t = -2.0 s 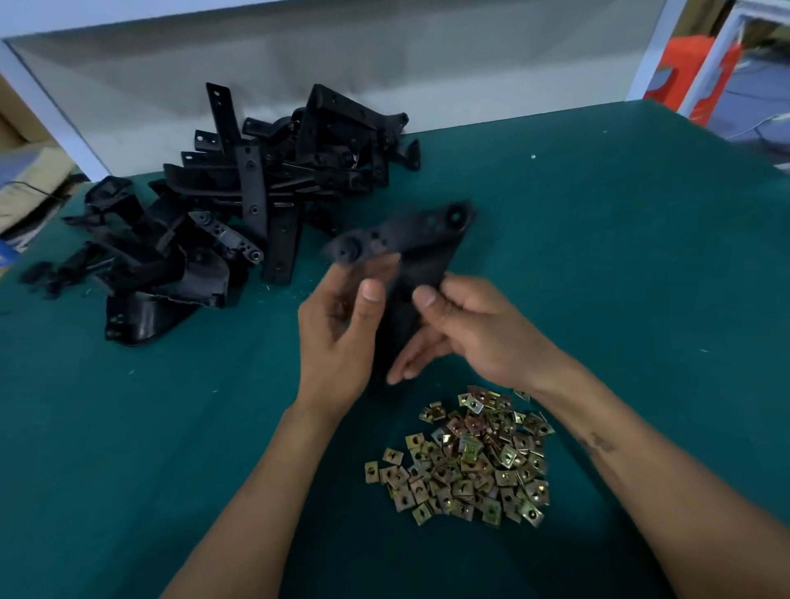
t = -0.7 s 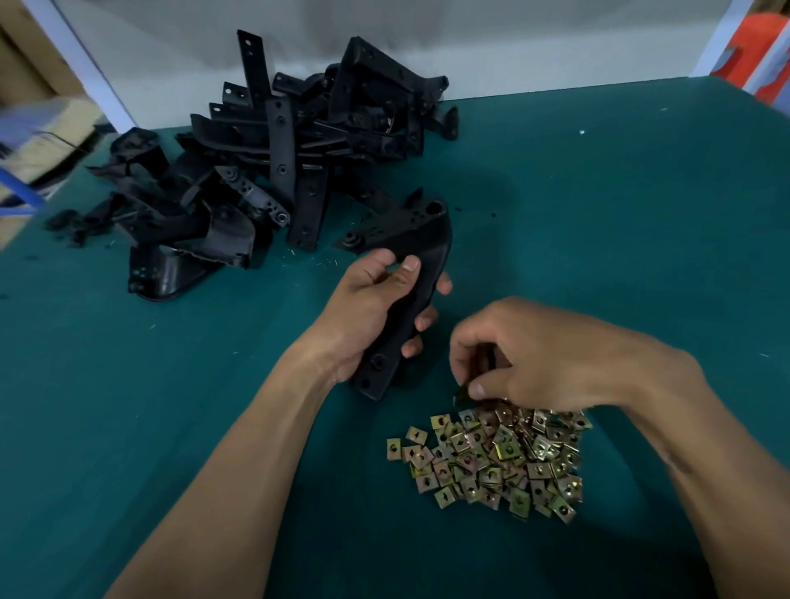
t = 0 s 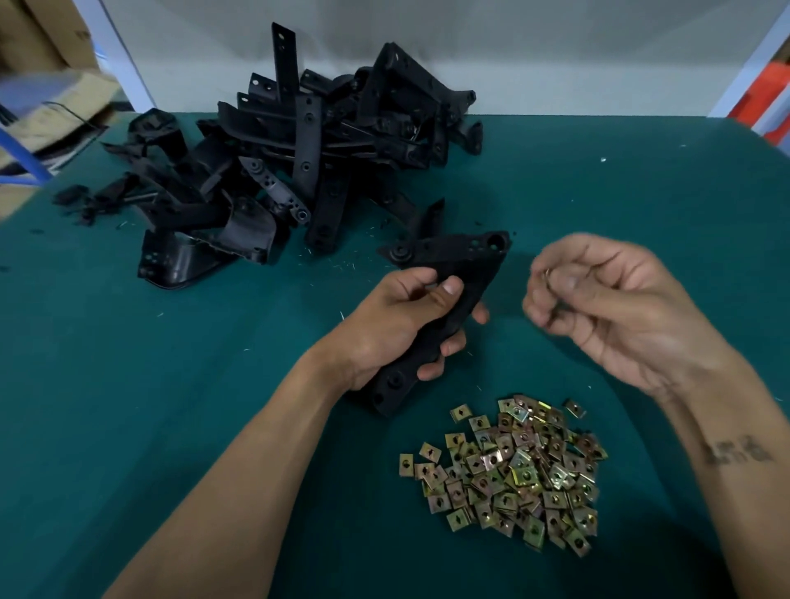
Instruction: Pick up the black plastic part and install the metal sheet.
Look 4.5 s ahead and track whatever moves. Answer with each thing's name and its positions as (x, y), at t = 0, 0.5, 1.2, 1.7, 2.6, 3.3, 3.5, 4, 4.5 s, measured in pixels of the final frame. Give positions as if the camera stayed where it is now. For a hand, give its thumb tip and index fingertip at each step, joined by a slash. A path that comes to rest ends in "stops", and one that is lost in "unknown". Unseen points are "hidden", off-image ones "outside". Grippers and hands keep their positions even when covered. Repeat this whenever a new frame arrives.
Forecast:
black plastic bracket: (447, 303) (456, 320) (470, 312) (464, 308) (463, 288) (463, 285) (460, 288) (455, 288) (450, 288)
brass metal clip: (547, 277) (551, 231) (532, 245) (508, 261) (519, 267) (506, 278) (503, 282) (499, 282) (490, 289)
left hand: (456, 283)/(477, 294) (472, 306)/(488, 318) (514, 351)/(467, 312) (443, 295)/(443, 291) (471, 289)/(428, 299) (470, 288)/(426, 300) (471, 292)/(431, 295) (466, 289)/(428, 296) (457, 283)/(425, 297)
right hand: (551, 276)/(537, 270) (547, 241)/(557, 216) (525, 260)/(530, 234) (511, 266)/(504, 256) (520, 269)/(531, 253) (517, 279)/(517, 279) (525, 272)/(524, 284) (513, 290)/(514, 282) (505, 287)/(509, 291)

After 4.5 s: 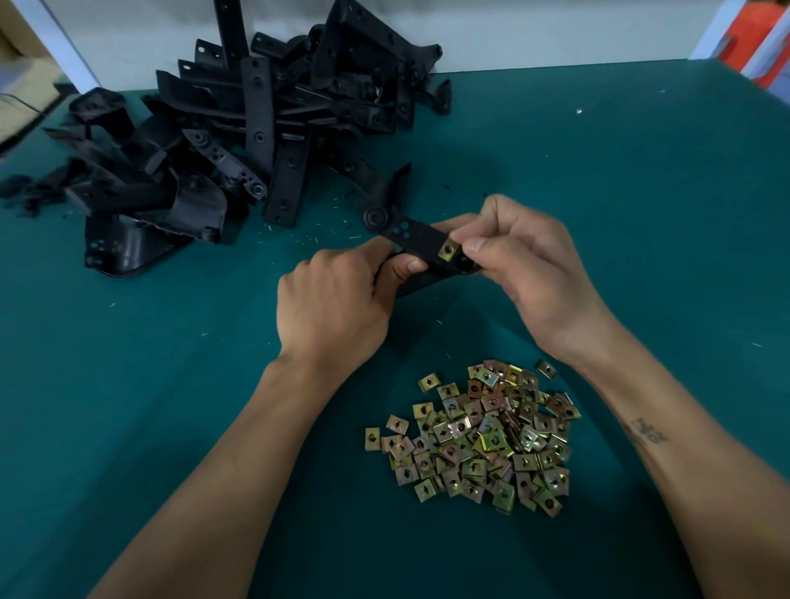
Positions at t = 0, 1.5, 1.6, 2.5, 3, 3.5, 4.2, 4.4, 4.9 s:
black plastic bracket: (411, 253) (399, 234) (399, 234) (404, 232) (405, 232) (421, 251) (437, 268) stops
brass metal clip: (448, 249) (426, 218) (426, 219) (430, 221) (431, 220) (455, 245) (477, 268) (483, 274) (483, 271)
brass metal clip: hidden (446, 287) (482, 268) (485, 219) (498, 203) (514, 212) (481, 216) (471, 206) (450, 225)
left hand: (415, 246)/(388, 265) (400, 234)/(365, 282) (400, 235)/(362, 283) (404, 236)/(363, 284) (404, 237)/(369, 282) (421, 250)/(382, 284) (442, 268)/(409, 274) (447, 269)/(412, 272) (448, 265)/(409, 278)
right hand: (464, 246)/(467, 250) (445, 294)/(443, 279) (474, 264)/(471, 242) (496, 235)/(480, 203) (508, 207)/(500, 201) (522, 205)/(515, 209) (484, 209)/(494, 195) (470, 207)/(474, 200) (460, 228)/(462, 211)

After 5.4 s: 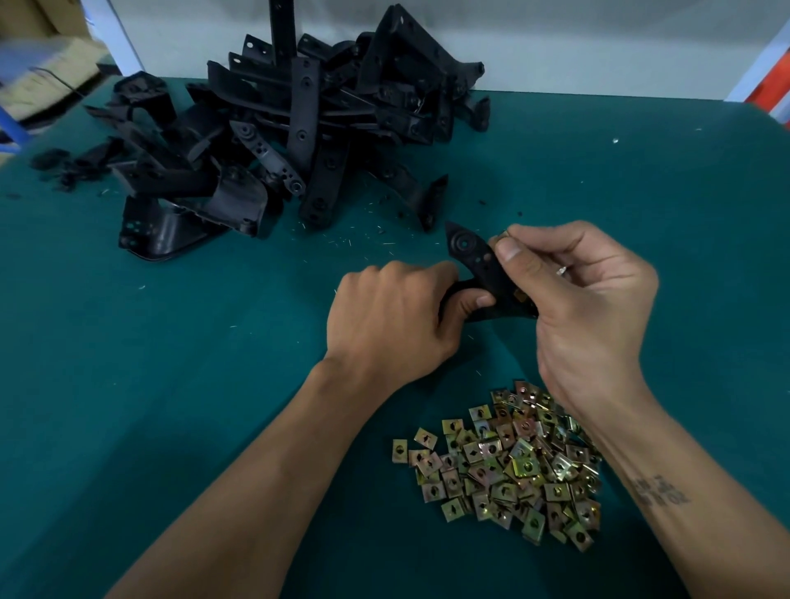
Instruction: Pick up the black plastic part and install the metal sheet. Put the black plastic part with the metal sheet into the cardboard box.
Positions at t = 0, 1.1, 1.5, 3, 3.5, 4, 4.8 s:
black plastic bracket: (479, 284) (481, 294) (492, 299) outside hidden hidden hidden
black plastic bracket: (407, 188) (407, 188) (407, 188) (407, 188) (407, 188) (407, 188) (450, 241)
brass metal clip: (520, 296) (522, 312) (531, 311) hidden hidden hidden hidden
brass metal clip: (499, 240) (495, 260) (502, 270) hidden hidden hidden hidden
left hand: (494, 281)/(445, 291) (480, 274)/(433, 305) (487, 281)/(436, 301) outside unknown
right hand: (499, 244)/(516, 233) (495, 257)/(508, 263) (521, 251)/(524, 281) unknown

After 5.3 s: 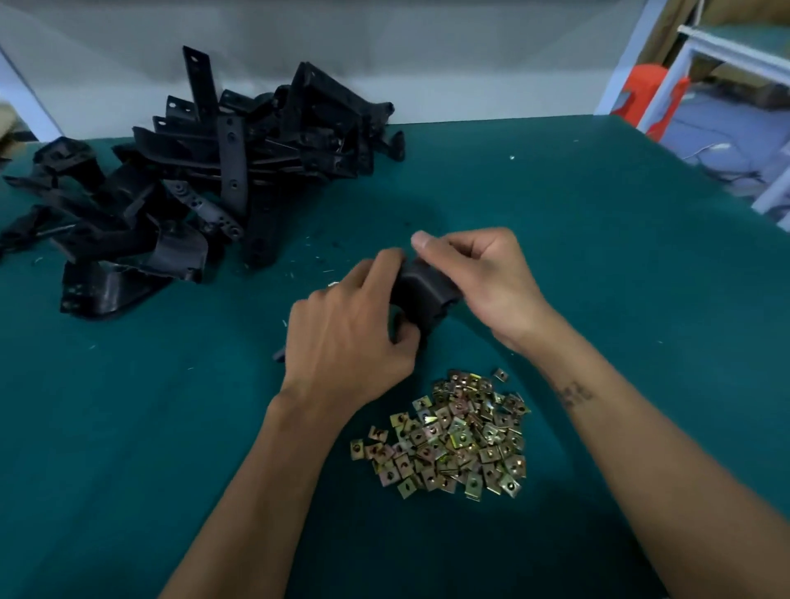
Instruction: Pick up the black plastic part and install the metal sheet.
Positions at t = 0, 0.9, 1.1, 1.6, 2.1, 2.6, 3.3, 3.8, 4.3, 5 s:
black plastic bracket: (407, 303) (368, 314) (371, 311) (330, 299) (340, 302) (346, 307) (344, 309) (345, 307) stops
brass metal clip: (500, 374) (517, 355) (506, 296) (455, 276) (455, 284) (422, 255) (418, 253) (416, 255) (418, 258) (429, 249)
left hand: (408, 319)/(401, 266) (385, 285)/(387, 295) (395, 264)/(375, 293) (347, 236)/(334, 267) (359, 242)/(339, 277) (370, 248)/(344, 285) (372, 253)/(350, 285) (376, 252)/(354, 282) (383, 261)/(361, 284) (381, 262)/(361, 286)
right hand: (417, 233)/(421, 275) (512, 367)/(519, 365) (511, 301)/(507, 298) (469, 244)/(476, 270) (457, 284)/(460, 286) (419, 264)/(424, 247) (428, 260)/(426, 251) (421, 261)/(418, 244) (418, 271)/(420, 252) (430, 260)/(423, 248)

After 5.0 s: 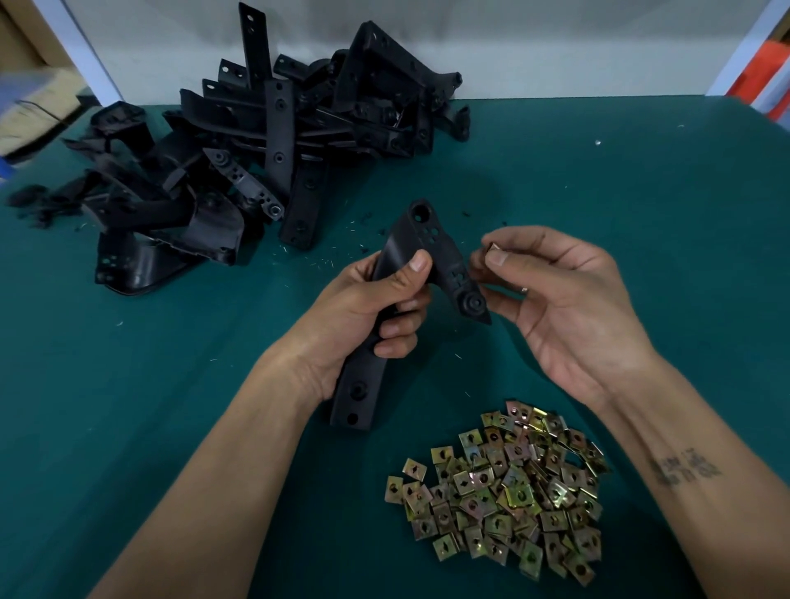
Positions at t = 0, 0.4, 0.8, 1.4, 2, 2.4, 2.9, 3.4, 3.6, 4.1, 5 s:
black plastic bracket: (388, 303) (385, 302) (386, 304) (386, 301) (385, 306) (381, 304) (379, 303) (370, 299) (385, 305) (397, 308) (394, 315)
brass metal clip: (492, 248) (468, 260) (470, 266) (472, 264) (465, 269) (459, 272) (449, 276) (432, 263) (450, 270) (467, 283) (467, 287)
brass metal clip: hidden hidden hidden hidden hidden hidden hidden hidden hidden (509, 408) (503, 320)
left hand: (430, 260)/(402, 287) (428, 260)/(401, 288) (430, 261)/(401, 288) (430, 258)/(401, 287) (431, 262)/(409, 290) (424, 261)/(409, 292) (422, 262)/(413, 292) (404, 245)/(395, 284) (423, 255)/(400, 294) (440, 264)/(424, 304) (437, 271)/(424, 303)
right hand: (492, 262)/(485, 246) (474, 269)/(477, 261) (479, 270)/(481, 264) (481, 264)/(481, 259) (468, 263)/(475, 271) (466, 262)/(467, 279) (469, 259)/(455, 292) (490, 246)/(445, 270) (500, 329)/(506, 337) (512, 419)/(502, 400) (500, 330)/(506, 314)

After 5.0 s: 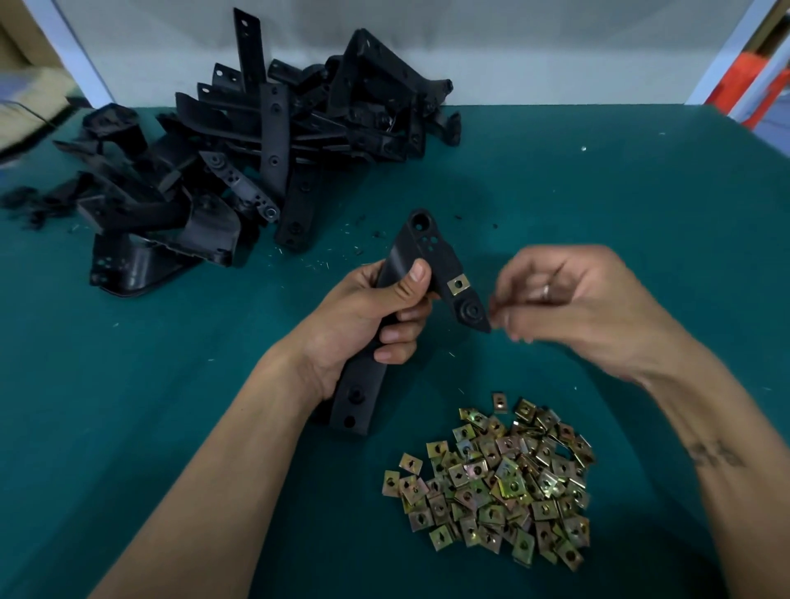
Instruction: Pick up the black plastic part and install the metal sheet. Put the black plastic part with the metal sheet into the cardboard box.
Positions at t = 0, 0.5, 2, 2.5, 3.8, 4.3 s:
black plastic bracket: (389, 311) (405, 311) (405, 313) (392, 303) outside hidden
brass metal clip: (459, 284) (478, 301) (479, 305) (462, 271) outside hidden
brass metal clip: (494, 316) (486, 237) (472, 250) (434, 229) outside hidden
left hand: (431, 269)/(419, 300) (441, 267)/(437, 290) (445, 274)/(446, 306) (425, 248)/(433, 286) outside unknown
right hand: (492, 326)/(497, 310) (487, 248)/(499, 229) (507, 231)/(494, 261) (497, 223)/(444, 238) outside unknown

